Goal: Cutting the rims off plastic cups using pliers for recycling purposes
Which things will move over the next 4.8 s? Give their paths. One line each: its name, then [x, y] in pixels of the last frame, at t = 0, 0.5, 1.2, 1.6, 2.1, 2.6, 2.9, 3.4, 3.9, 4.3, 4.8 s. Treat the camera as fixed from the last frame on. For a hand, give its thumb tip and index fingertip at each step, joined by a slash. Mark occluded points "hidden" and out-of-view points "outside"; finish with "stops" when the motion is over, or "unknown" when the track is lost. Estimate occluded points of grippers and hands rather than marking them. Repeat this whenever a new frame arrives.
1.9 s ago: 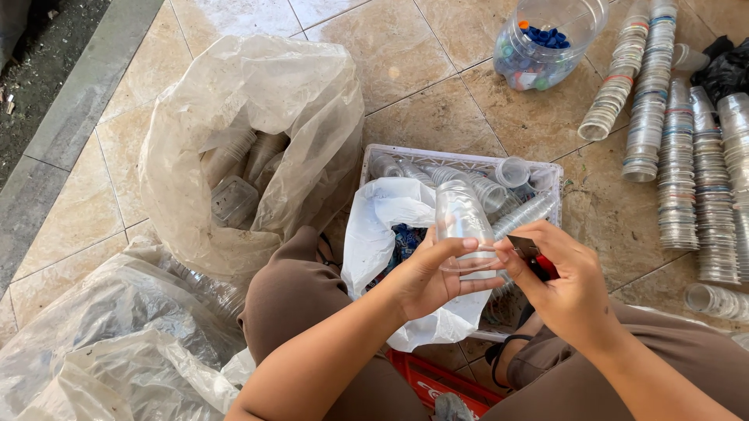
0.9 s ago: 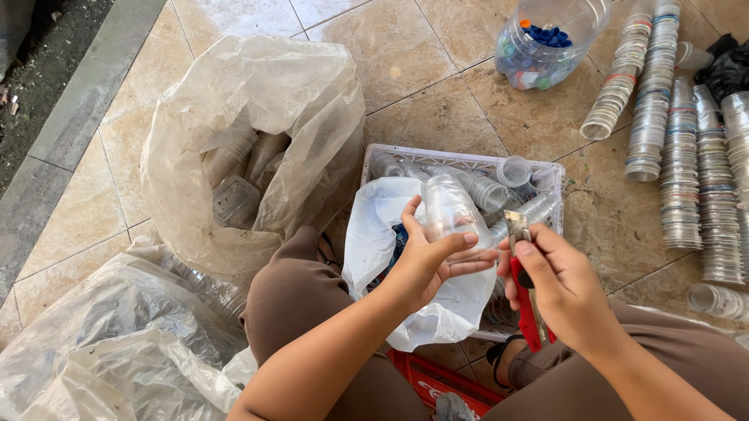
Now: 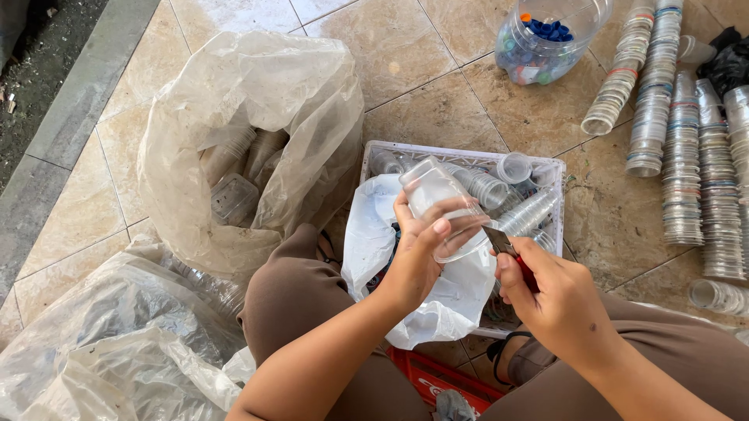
clear plastic cup: [446, 208] [451, 214] [464, 228] [456, 220] [442, 202] [447, 204] stops
red utility knife: [518, 267] [508, 285] [506, 290] [526, 292] [530, 296] [527, 307] [528, 310] [532, 316] [526, 314] [524, 312] [545, 318]
left hand: [444, 225]/[418, 182] [442, 222]/[439, 192] [449, 215]/[495, 244] [449, 221]/[448, 206] [450, 216]/[425, 182] [449, 213]/[437, 183] [446, 208]/[436, 183] [450, 214]/[443, 187] [450, 217]/[440, 193] [439, 213]/[440, 202] [455, 221]/[456, 205]
right hand: [500, 267]/[501, 252] [495, 263]/[491, 270] [503, 246]/[480, 246] [506, 256]/[498, 258] [499, 263]/[498, 281] [500, 258]/[485, 268] [502, 255]/[488, 270] [503, 249]/[490, 271] [499, 251]/[486, 272] [500, 251]/[485, 270] [516, 240]/[505, 263]

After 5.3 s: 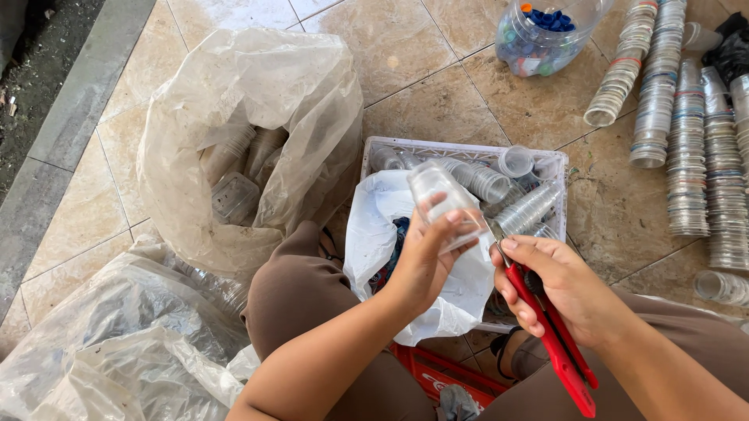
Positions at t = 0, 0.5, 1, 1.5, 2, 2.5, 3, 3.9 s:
left hand: [452, 220]/[444, 191] [449, 216]/[436, 190] [460, 223]/[447, 198] [450, 215]/[433, 193] [450, 217]/[440, 198] [428, 200]/[435, 198] [440, 208]/[434, 192] [438, 211]/[448, 190]

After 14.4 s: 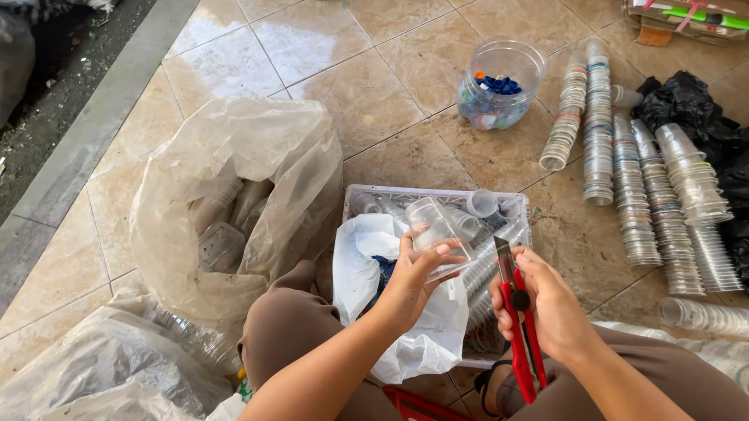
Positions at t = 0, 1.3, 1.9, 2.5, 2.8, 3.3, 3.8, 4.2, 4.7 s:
red utility knife: [520, 318] [508, 339] [509, 341] [509, 342] [508, 340] [511, 336] [506, 340] stops
right hand: [524, 256]/[500, 263] [490, 275]/[480, 297] [488, 275]/[478, 298] [488, 276]/[479, 299] [489, 275]/[480, 296] [495, 271]/[484, 290] [485, 276]/[478, 297] stops

